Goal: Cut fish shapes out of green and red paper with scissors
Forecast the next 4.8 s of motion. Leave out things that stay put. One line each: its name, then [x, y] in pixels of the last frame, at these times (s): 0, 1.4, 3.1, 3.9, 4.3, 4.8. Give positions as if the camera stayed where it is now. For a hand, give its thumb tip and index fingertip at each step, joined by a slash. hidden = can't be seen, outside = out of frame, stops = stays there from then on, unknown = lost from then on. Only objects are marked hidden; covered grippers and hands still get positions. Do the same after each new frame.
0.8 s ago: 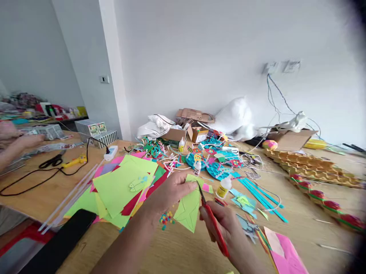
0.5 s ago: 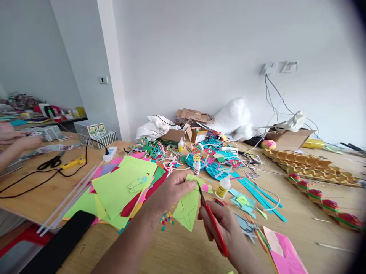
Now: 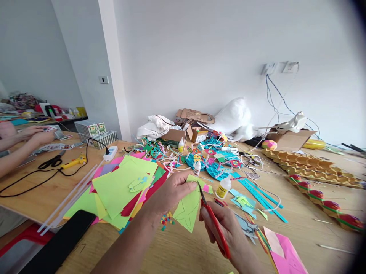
red-handled scissors: [212, 218] [212, 217] [231, 190] [208, 218] stops
small green paper with fish outline: [189, 205] [189, 208] [189, 186] [180, 184] [181, 185] [182, 186]
left hand: [198, 184]/[197, 190] [202, 188]/[196, 194] [211, 185]/[203, 198] [195, 178]/[196, 194] [197, 179]/[198, 195] [198, 180]/[203, 191]
right hand: [198, 205]/[206, 223] [196, 206]/[201, 223] [212, 182]/[217, 182] [198, 205]/[195, 223] [198, 203]/[197, 221] [200, 205]/[199, 224]

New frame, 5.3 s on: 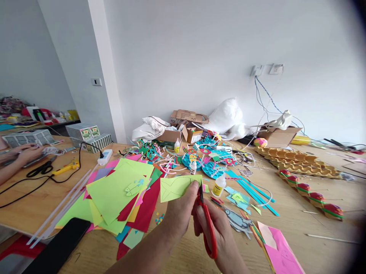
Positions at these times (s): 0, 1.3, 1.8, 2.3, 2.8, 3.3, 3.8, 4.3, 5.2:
red-handled scissors: [206, 217] [212, 217] [212, 217] [211, 218] [211, 215] [220, 216] [218, 215] [219, 215] [216, 217]
small green paper with fish outline: [178, 187] [181, 178] [181, 178] [180, 177] [182, 179] [186, 183] [186, 189] [186, 202] [191, 209]
left hand: [194, 180]/[199, 189] [196, 182]/[203, 193] [194, 182]/[203, 194] [193, 184]/[198, 192] [196, 182]/[200, 191] [177, 174]/[181, 169] [187, 190]/[195, 186] [196, 193]/[197, 195] [200, 186]/[188, 194]
right hand: [195, 205]/[194, 224] [197, 205]/[200, 224] [196, 206]/[200, 224] [196, 207]/[202, 225] [197, 203]/[201, 220] [201, 206]/[208, 224] [202, 205]/[206, 228] stops

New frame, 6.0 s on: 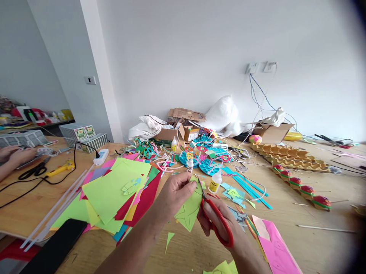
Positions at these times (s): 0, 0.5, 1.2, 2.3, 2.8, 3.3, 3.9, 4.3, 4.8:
red-handled scissors: [213, 212] [212, 211] [223, 206] [222, 186] [222, 188] [201, 213] [205, 212] stops
small green paper with fish outline: [190, 206] [189, 206] [178, 201] [184, 176] [185, 174] [172, 166] [178, 170] stops
left hand: [198, 182]/[187, 192] [197, 183]/[191, 192] [189, 189]/[190, 194] [202, 179]/[198, 188] [198, 183]/[196, 188] [187, 173]/[191, 181] [193, 178]/[195, 184] stops
right hand: [201, 201]/[201, 221] [202, 200]/[203, 222] [219, 210]/[214, 220] [202, 180]/[208, 180] [201, 183]/[206, 184] [188, 203]/[196, 221] [193, 199]/[197, 218] stops

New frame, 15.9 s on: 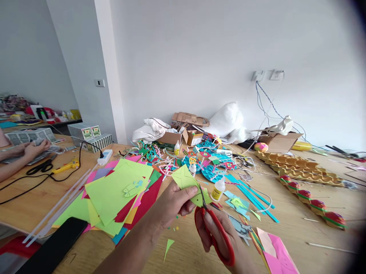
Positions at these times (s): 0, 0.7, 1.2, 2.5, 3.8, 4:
left hand: [198, 187]/[194, 198] [199, 189]/[195, 201] [198, 189]/[193, 199] [200, 189]/[196, 202] [195, 192]/[188, 196] [194, 193]/[189, 195]

